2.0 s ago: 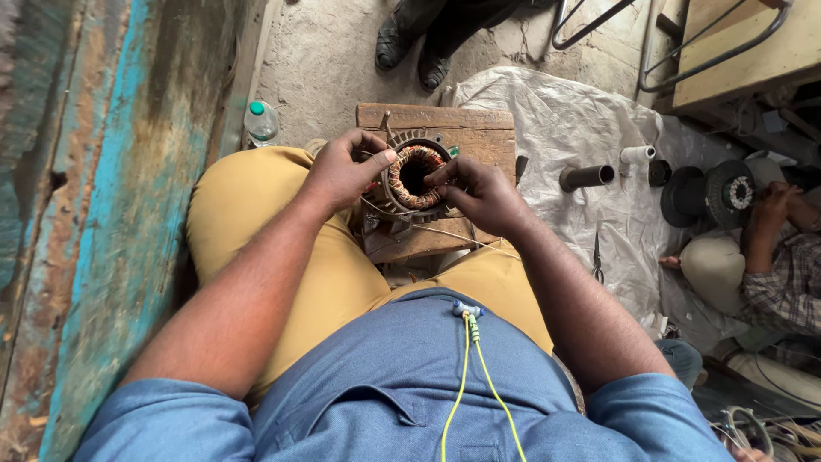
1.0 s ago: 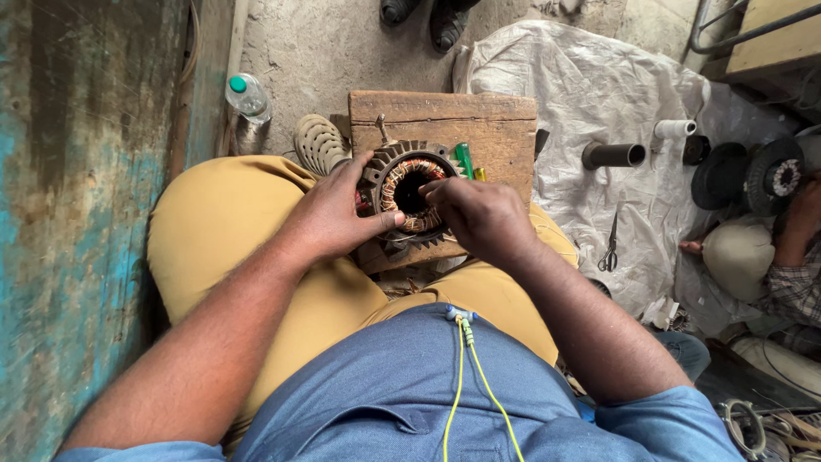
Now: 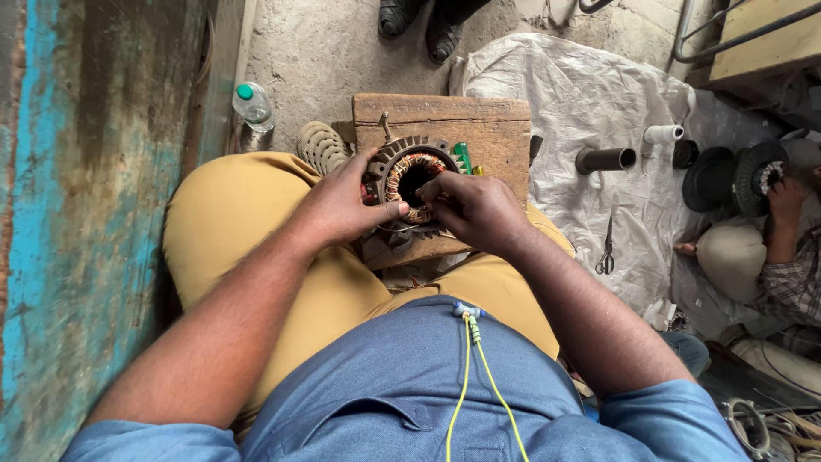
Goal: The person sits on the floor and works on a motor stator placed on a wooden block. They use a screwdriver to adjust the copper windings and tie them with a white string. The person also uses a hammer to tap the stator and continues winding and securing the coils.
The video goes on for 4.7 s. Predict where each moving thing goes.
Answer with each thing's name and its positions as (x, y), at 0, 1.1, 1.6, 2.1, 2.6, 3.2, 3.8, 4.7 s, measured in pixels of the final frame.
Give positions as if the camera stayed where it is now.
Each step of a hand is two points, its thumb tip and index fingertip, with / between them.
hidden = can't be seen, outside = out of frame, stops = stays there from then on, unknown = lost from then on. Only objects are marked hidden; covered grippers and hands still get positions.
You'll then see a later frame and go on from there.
white string: (423, 230) (451, 250) (448, 248) (448, 245) (448, 247) (448, 249) (427, 235) (441, 253)
left hand: (403, 215)/(368, 149) (390, 229)/(398, 217) (399, 229)/(399, 217) (398, 214)/(397, 204) (399, 217)/(397, 204) (402, 217)/(400, 203) (401, 215)/(398, 203) (425, 211)/(429, 204)
right hand: (433, 208)/(430, 195) (430, 193)/(427, 185) (429, 198)/(430, 190) (436, 195)/(436, 191) (438, 210)/(436, 207) (435, 208)/(433, 203) (435, 206)/(436, 194) (442, 218)/(444, 213)

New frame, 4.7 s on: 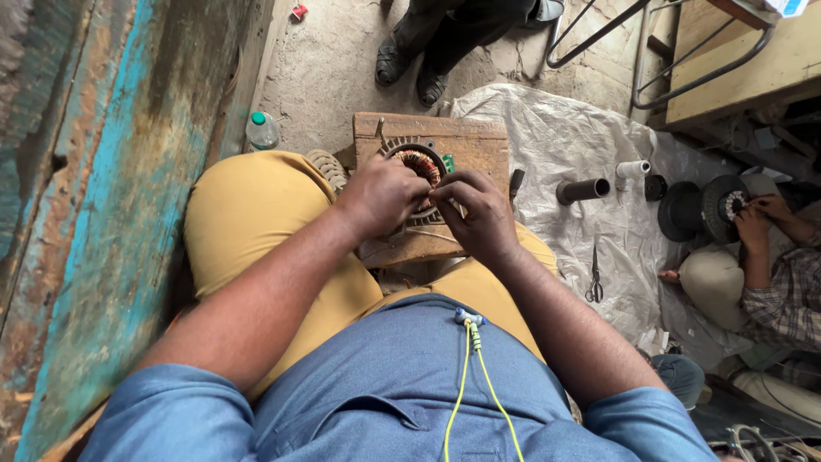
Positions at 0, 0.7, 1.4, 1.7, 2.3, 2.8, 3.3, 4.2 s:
motor stator with copper windings: (413, 178) (414, 185) (413, 188) (415, 188) (414, 197) stops
white string: (436, 235) (444, 238) (448, 238) (452, 231) (454, 223) (455, 225) stops
left hand: (421, 199)/(424, 194) (409, 194)/(412, 195) (412, 193)/(421, 190) (413, 206)/(417, 199) (411, 206)/(416, 202) (408, 209)/(410, 208) (404, 215)/(404, 215) (406, 213)/(404, 213)
right hand: (436, 199)/(437, 195) (460, 208)/(456, 201) (480, 230)/(475, 218) (477, 216)/(472, 205) (471, 206)/(469, 193) (474, 211)/(469, 200) stops

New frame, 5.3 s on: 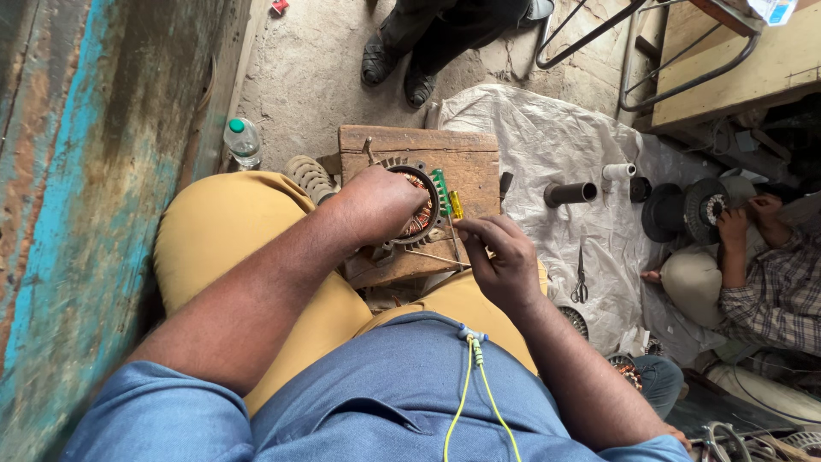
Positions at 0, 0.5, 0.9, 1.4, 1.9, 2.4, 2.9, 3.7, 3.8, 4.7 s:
white string: (440, 254) (438, 252) (442, 251) (454, 239) (452, 238) (451, 235) (451, 228) (433, 253) stops
left hand: (403, 219)/(408, 208) (401, 212)/(400, 208) (406, 206)/(407, 203) (406, 214)/(404, 209) (397, 213)/(400, 209) (405, 212)/(404, 207) (407, 217)/(405, 214) (416, 212)/(413, 208) (417, 217)/(410, 211) (414, 193)/(423, 185)
right hand: (465, 234)/(457, 222) (456, 224)/(463, 185) (462, 247)/(470, 213) (463, 247)/(480, 211) (446, 272)/(444, 250) (441, 270)/(436, 249) (435, 261)/(429, 239) (453, 227)/(446, 209) (457, 221)/(451, 205) (454, 198)/(443, 185)

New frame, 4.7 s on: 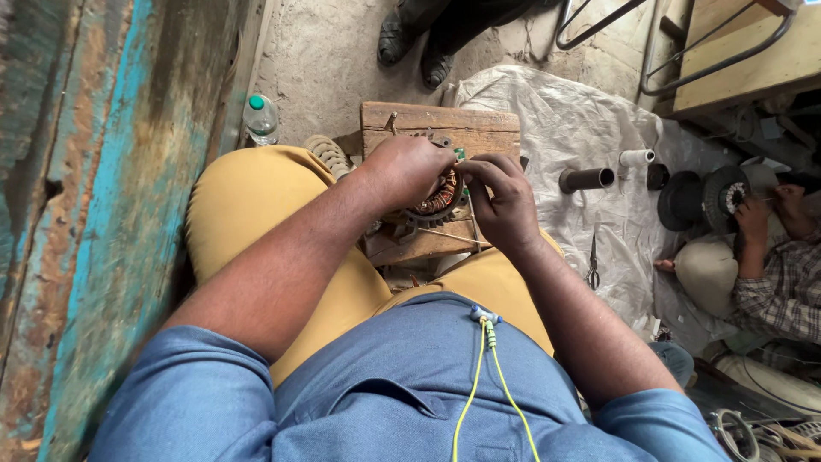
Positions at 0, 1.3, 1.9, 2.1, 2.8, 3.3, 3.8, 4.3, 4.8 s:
white string: (455, 235) (462, 188) (480, 169) (479, 169) (435, 230) (433, 228) (433, 229) (437, 226) (438, 226)
left hand: (432, 174)/(440, 166) (431, 171)/(438, 156) (434, 171)/(438, 159) (436, 180)/(437, 163) (442, 191)/(444, 175) (440, 198)/(441, 173) (436, 191)/(440, 181) stops
right hand: (472, 179)/(462, 166) (444, 228)/(442, 216) (441, 231)/(439, 218) (440, 232)/(440, 219) (441, 233)/(443, 217) (441, 231)/(442, 218) (439, 232)/(440, 217) (448, 226)/(447, 211) (451, 226)/(452, 210)

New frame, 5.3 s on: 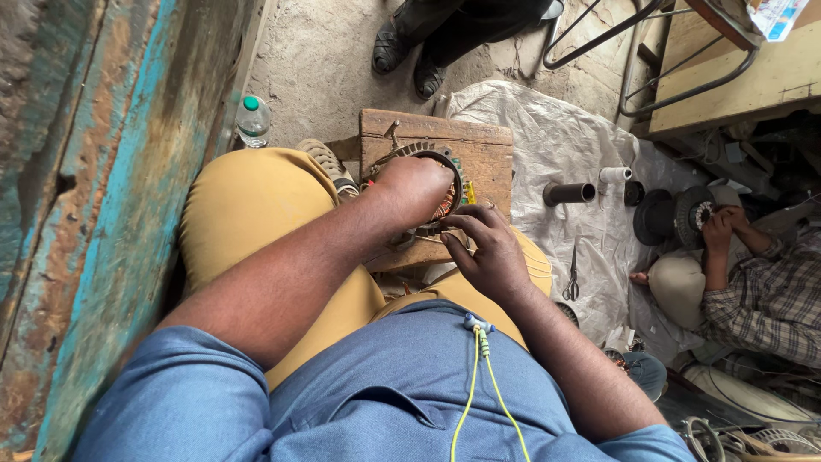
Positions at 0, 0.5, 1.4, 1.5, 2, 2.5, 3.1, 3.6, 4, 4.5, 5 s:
white string: (434, 235) (431, 236) (429, 236) (429, 237) (447, 238) (430, 234) (438, 239) (491, 212) (492, 211) (494, 207) (495, 202)
left hand: (426, 199)/(430, 190) (431, 204)/(431, 186) (428, 216)/(428, 191) (428, 217)/(429, 191) (432, 203)/(435, 188) (431, 203)/(433, 189) (429, 205)/(435, 188) (432, 207)/(434, 190) (432, 207)/(433, 192) (437, 201)/(439, 193) (438, 202)/(439, 193)
right hand: (445, 237)/(443, 224) (437, 236)/(433, 223) (433, 240)/(429, 225) (433, 239)/(430, 225) (460, 215)/(469, 198) (436, 236)/(434, 221) (431, 243)/(429, 226) (428, 237)/(438, 222) (426, 233)/(434, 217) (431, 232)/(440, 217) (431, 232)/(446, 217)

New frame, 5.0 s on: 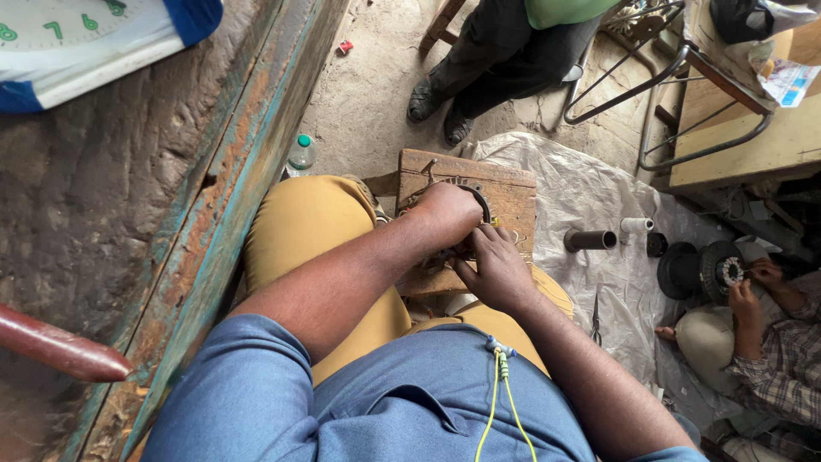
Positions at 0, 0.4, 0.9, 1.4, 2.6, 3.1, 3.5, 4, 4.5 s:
motor stator with copper windings: (448, 219) (451, 221) (447, 220) (445, 219) (448, 220) (450, 219) (450, 204) stops
white string: (513, 237) (516, 242) (520, 248) (449, 257) (462, 271) (470, 273) (468, 266) (484, 269) (494, 269)
left hand: (459, 235)/(461, 227) (464, 234)/(464, 225) (463, 230)/(468, 224) (455, 226)/(458, 222) (463, 228)/(464, 219) (462, 225)/(462, 218) (464, 219)/(458, 209) (452, 221)/(453, 211) (452, 226)/(457, 215)
right hand: (453, 262)/(467, 249) (458, 261)/(470, 248) (460, 260)/(470, 252) (461, 259)/(471, 254) (479, 251)/(485, 249) (490, 275)/(498, 274) (485, 283)/(489, 277) (490, 304)/(492, 297) (490, 332)/(493, 318)

